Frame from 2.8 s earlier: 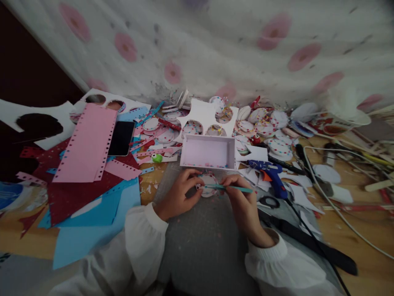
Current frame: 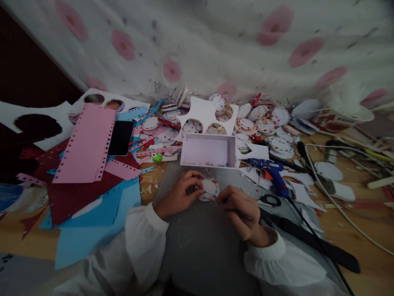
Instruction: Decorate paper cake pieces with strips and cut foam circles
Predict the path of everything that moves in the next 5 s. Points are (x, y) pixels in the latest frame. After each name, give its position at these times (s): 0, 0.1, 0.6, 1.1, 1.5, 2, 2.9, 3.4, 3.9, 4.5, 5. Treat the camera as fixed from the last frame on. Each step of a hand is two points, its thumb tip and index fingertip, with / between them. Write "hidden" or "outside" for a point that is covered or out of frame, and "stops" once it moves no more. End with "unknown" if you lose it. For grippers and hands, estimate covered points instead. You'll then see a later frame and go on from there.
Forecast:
teal tweezers: (233, 210) (235, 211) (256, 192) (252, 173) (246, 186) (232, 187) (251, 185) (252, 173) (233, 172) (239, 173) (236, 184)
round white paper cake piece with colored beads: (208, 189) (208, 189) (206, 189) (207, 189) (208, 190) (203, 193) stops
white rectangular bead box: (208, 151) (208, 151) (208, 151) (208, 151) (208, 151) (208, 151) (208, 151) (209, 157) (213, 159) (213, 158) (211, 153)
left hand: (204, 190)/(202, 193) (204, 190)/(201, 192) (201, 189)/(200, 191) (200, 187)/(205, 184) (205, 194)/(205, 173) (209, 204)/(207, 181) (210, 213)/(207, 169) (199, 192)/(199, 174) (207, 206)/(201, 176) (208, 206)/(202, 176) (202, 197)/(198, 164)
right hand: (229, 208)/(226, 217) (230, 210)/(228, 221) (253, 192)/(252, 193) (265, 176)/(267, 175) (233, 171)/(227, 180) (212, 187)/(215, 193) (250, 163)/(237, 173) (242, 171)/(250, 168) (230, 172)/(227, 175) (232, 171)/(246, 175) (228, 182)/(246, 184)

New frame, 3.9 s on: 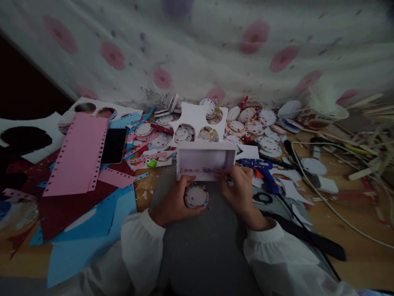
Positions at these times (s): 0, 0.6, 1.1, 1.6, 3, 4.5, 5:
teal tweezers: (225, 173) (230, 175) (228, 185) (222, 187) (234, 188) (183, 212) (182, 209)
blue hot glue gun: (261, 169) (261, 169) (261, 169) (261, 169) (261, 169) (259, 171) (288, 159)
left hand: (202, 209)/(196, 180) (204, 209)/(196, 179) (197, 200)/(191, 168) (192, 192)/(196, 191) (190, 186)/(195, 187) (191, 187)/(187, 200) (189, 186)/(186, 199)
right hand: (222, 174)/(220, 177) (223, 173)/(236, 176) (219, 184)/(237, 185) (215, 188)/(231, 187) (225, 187)/(243, 195) (257, 177)/(268, 176) (271, 168)/(295, 164)

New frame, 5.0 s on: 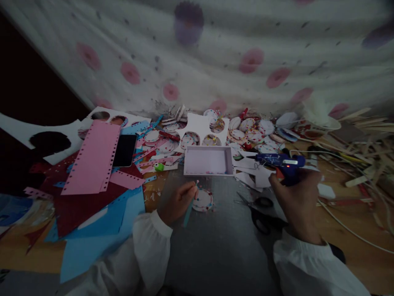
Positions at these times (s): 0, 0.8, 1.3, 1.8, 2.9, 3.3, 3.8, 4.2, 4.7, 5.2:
teal tweezers: (190, 208) (192, 209) (192, 210) (194, 206) (228, 193) (240, 188) (238, 194) (237, 195) stops
blue hot glue gun: (284, 164) (240, 179) (238, 181) (266, 165) (262, 171) stops
left hand: (196, 187)/(193, 200) (199, 189)/(196, 204) (199, 189)/(196, 204) (198, 188)/(197, 204) (202, 190)/(204, 202) (204, 209)/(215, 192) (210, 211)/(206, 194) stops
right hand: (271, 173)/(292, 169) (234, 186)/(248, 184) (234, 188)/(246, 185) (252, 173)/(273, 172) (214, 204)/(216, 213) (235, 182)/(243, 185) (225, 190)/(233, 190) (223, 191)/(233, 192) stops

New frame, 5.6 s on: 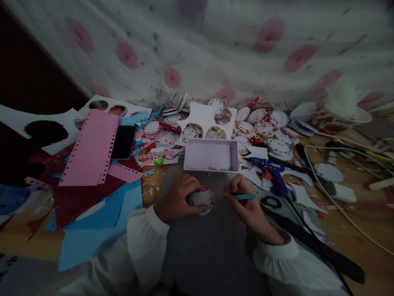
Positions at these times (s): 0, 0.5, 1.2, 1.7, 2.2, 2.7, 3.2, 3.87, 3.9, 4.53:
teal tweezers: (239, 197) (238, 197) (240, 194) (242, 193) (239, 192) (236, 191) (233, 190) (253, 182) (251, 184) (239, 191)
right hand: (225, 191)/(235, 192) (224, 191)/(235, 193) (226, 190)/(236, 191) (228, 189)/(239, 189) (228, 188)/(235, 188) (227, 187)/(234, 187) (227, 185)/(235, 186) (243, 179)/(253, 180) (242, 179)/(252, 180) (226, 188)/(235, 189)

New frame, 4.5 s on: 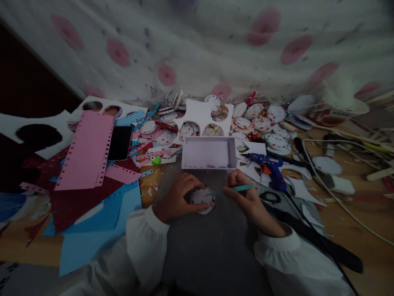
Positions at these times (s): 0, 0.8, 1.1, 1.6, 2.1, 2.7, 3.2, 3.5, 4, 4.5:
teal tweezers: (238, 188) (244, 181) (254, 181) (252, 182) (230, 203) (229, 202) (249, 174) (248, 175) (243, 178) (229, 182)
round white paper cake piece with colored beads: (203, 200) (203, 200) (203, 200) (204, 199) (202, 203) (199, 202) (204, 191) (205, 199) stops
white rectangular bead box: (209, 153) (209, 153) (209, 153) (209, 153) (209, 153) (209, 153) (209, 152) (209, 156) (210, 158) (211, 161)
left hand: (208, 206)/(204, 190) (210, 208)/(204, 191) (210, 215)/(206, 190) (208, 212)/(208, 182) (211, 217)/(209, 192) (209, 210)/(207, 194) (198, 189)/(196, 164) (194, 182)/(198, 173) (196, 184)/(199, 178) (198, 188)/(197, 180)
right hand: (224, 186)/(233, 186) (238, 175)/(246, 178) (240, 172)/(245, 175) (237, 175)/(239, 181) (215, 197)/(219, 198) (218, 196)/(223, 198) (242, 167)/(244, 170) (237, 171)/(240, 169) (232, 175)/(234, 173) (225, 182)/(229, 182)

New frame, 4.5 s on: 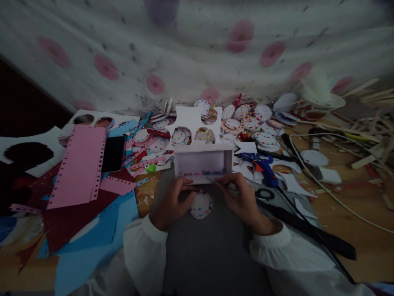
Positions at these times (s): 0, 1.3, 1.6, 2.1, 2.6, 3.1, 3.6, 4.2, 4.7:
teal tweezers: (223, 184) (220, 175) (218, 176) (228, 176) (222, 184) (221, 183) (219, 190) (222, 195) (193, 222)
left hand: (194, 193)/(192, 185) (194, 195)/(194, 185) (195, 195)/(193, 184) (194, 195)/(193, 179) (193, 190)/(195, 189) (190, 185)/(193, 186) (190, 187)/(191, 190) (159, 191)/(162, 197) (115, 265)/(116, 278)
right hand: (219, 184)/(222, 183) (219, 175)/(224, 181) (215, 175)/(214, 179) (221, 174)/(237, 177) (215, 182)/(230, 182) (215, 182)/(230, 182) (208, 191)/(217, 187) (210, 198)/(213, 197) (191, 221)/(185, 226)

